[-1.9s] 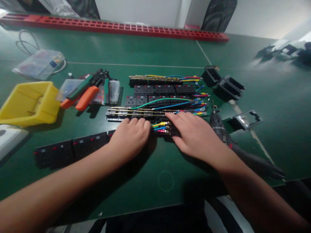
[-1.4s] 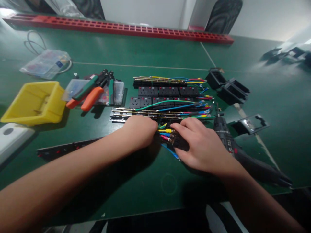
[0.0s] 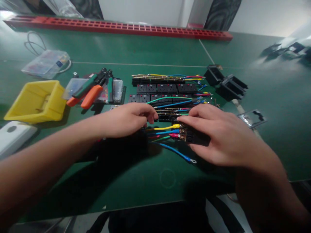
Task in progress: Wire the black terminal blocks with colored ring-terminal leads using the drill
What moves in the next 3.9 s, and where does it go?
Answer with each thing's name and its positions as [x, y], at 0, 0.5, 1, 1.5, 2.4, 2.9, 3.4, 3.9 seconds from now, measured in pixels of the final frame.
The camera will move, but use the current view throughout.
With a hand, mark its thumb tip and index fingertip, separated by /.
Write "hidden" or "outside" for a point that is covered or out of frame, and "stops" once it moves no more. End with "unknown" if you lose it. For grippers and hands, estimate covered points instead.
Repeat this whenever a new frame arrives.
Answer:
long black socket strip with colored leads: [102, 148] [110, 148] [115, 151] [110, 159] [112, 161] [110, 160] [111, 158] [111, 157]
small black terminal block: [194, 135] [197, 131] [200, 136] [189, 139] [182, 135] stops
blue ring-terminal lead: [177, 152] [180, 153] [173, 132] [168, 116] [162, 138] [158, 129] [159, 129] [161, 129]
left hand: [145, 123]/[155, 124] [158, 138]/[166, 144] unknown
right hand: [190, 139]/[178, 122] [195, 136]/[184, 119] [200, 142]/[186, 125] [190, 145]/[178, 129] [186, 141]/[175, 127] [188, 141]/[177, 124] [187, 142]/[178, 126] [185, 141]/[178, 126]

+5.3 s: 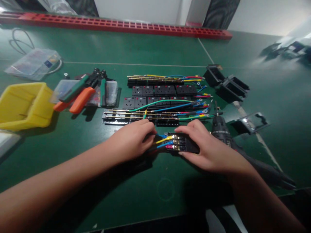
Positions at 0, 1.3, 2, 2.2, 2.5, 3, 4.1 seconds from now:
long black socket strip with colored leads: [102, 177] [99, 181] [100, 182] [101, 181] [100, 182] [101, 183] [100, 187]
small black terminal block: [182, 143] [183, 145] [182, 146] [182, 145] [182, 145] [182, 145] [179, 149]
blue ring-terminal lead: [160, 136] [164, 138] [165, 139] [165, 140] [163, 142] [159, 136] [170, 144]
left hand: [153, 137]/[152, 138] [154, 148]/[160, 138] [156, 144]/[161, 139] [158, 143]/[158, 143] [160, 143]/[156, 143] [154, 137]/[152, 135] [165, 145]/[164, 144]
right hand: [182, 152]/[175, 132] [183, 153]/[173, 138] [183, 153]/[173, 138] [183, 153]/[173, 138] [182, 153]/[172, 137] [183, 153]/[173, 138] [173, 140]/[177, 147]

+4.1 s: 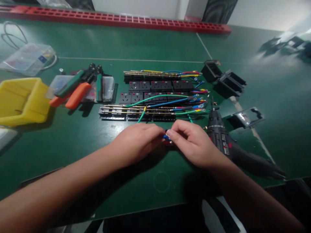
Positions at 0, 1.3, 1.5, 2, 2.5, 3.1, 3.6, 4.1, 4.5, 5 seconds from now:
long black socket strip with colored leads: [97, 178] [99, 171] [97, 170] [98, 171] [98, 171] [98, 169] stops
small black terminal block: [173, 142] [175, 136] [176, 136] [176, 137] [176, 137] [176, 137] [176, 136] [175, 136] [175, 137] [174, 139]
blue ring-terminal lead: [165, 137] [153, 124] [152, 119] [147, 114] [153, 119] [156, 129] [154, 121] [154, 133] [159, 134] [158, 133]
left hand: [161, 139]/[160, 138] [153, 125]/[152, 134] [154, 119]/[152, 129] [150, 119]/[145, 115] [154, 123]/[146, 123] [154, 128]/[152, 130] [154, 124]/[151, 130] [154, 131]/[142, 139] [161, 133]/[148, 139] [159, 134]/[153, 138]
right hand: [168, 133]/[173, 140] [175, 141]/[169, 129] [175, 141]/[168, 129] [172, 141]/[169, 130] [172, 141]/[169, 130] [173, 141]/[169, 129] [174, 141]/[168, 128] [175, 141]/[169, 128] [174, 142]/[168, 128] [169, 144]/[166, 131]

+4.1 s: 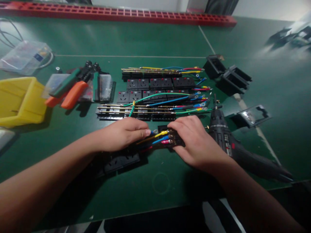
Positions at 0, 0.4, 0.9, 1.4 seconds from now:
left hand: [152, 132]/[140, 141] [159, 134]/[146, 140] [158, 134]/[152, 138] [155, 135]/[152, 138]
right hand: [174, 142]/[168, 128] [173, 143]/[167, 129] [169, 145]/[165, 131] [167, 145]/[165, 132]

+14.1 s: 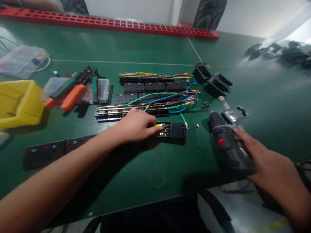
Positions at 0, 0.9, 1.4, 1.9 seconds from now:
black cordless drill: [236, 155] [228, 146] stops
left hand: [160, 127]/[151, 130] [156, 128]/[152, 128] [154, 127]/[152, 129] [152, 128]/[149, 129]
right hand: [236, 153]/[233, 130] [164, 138]/[164, 124] stops

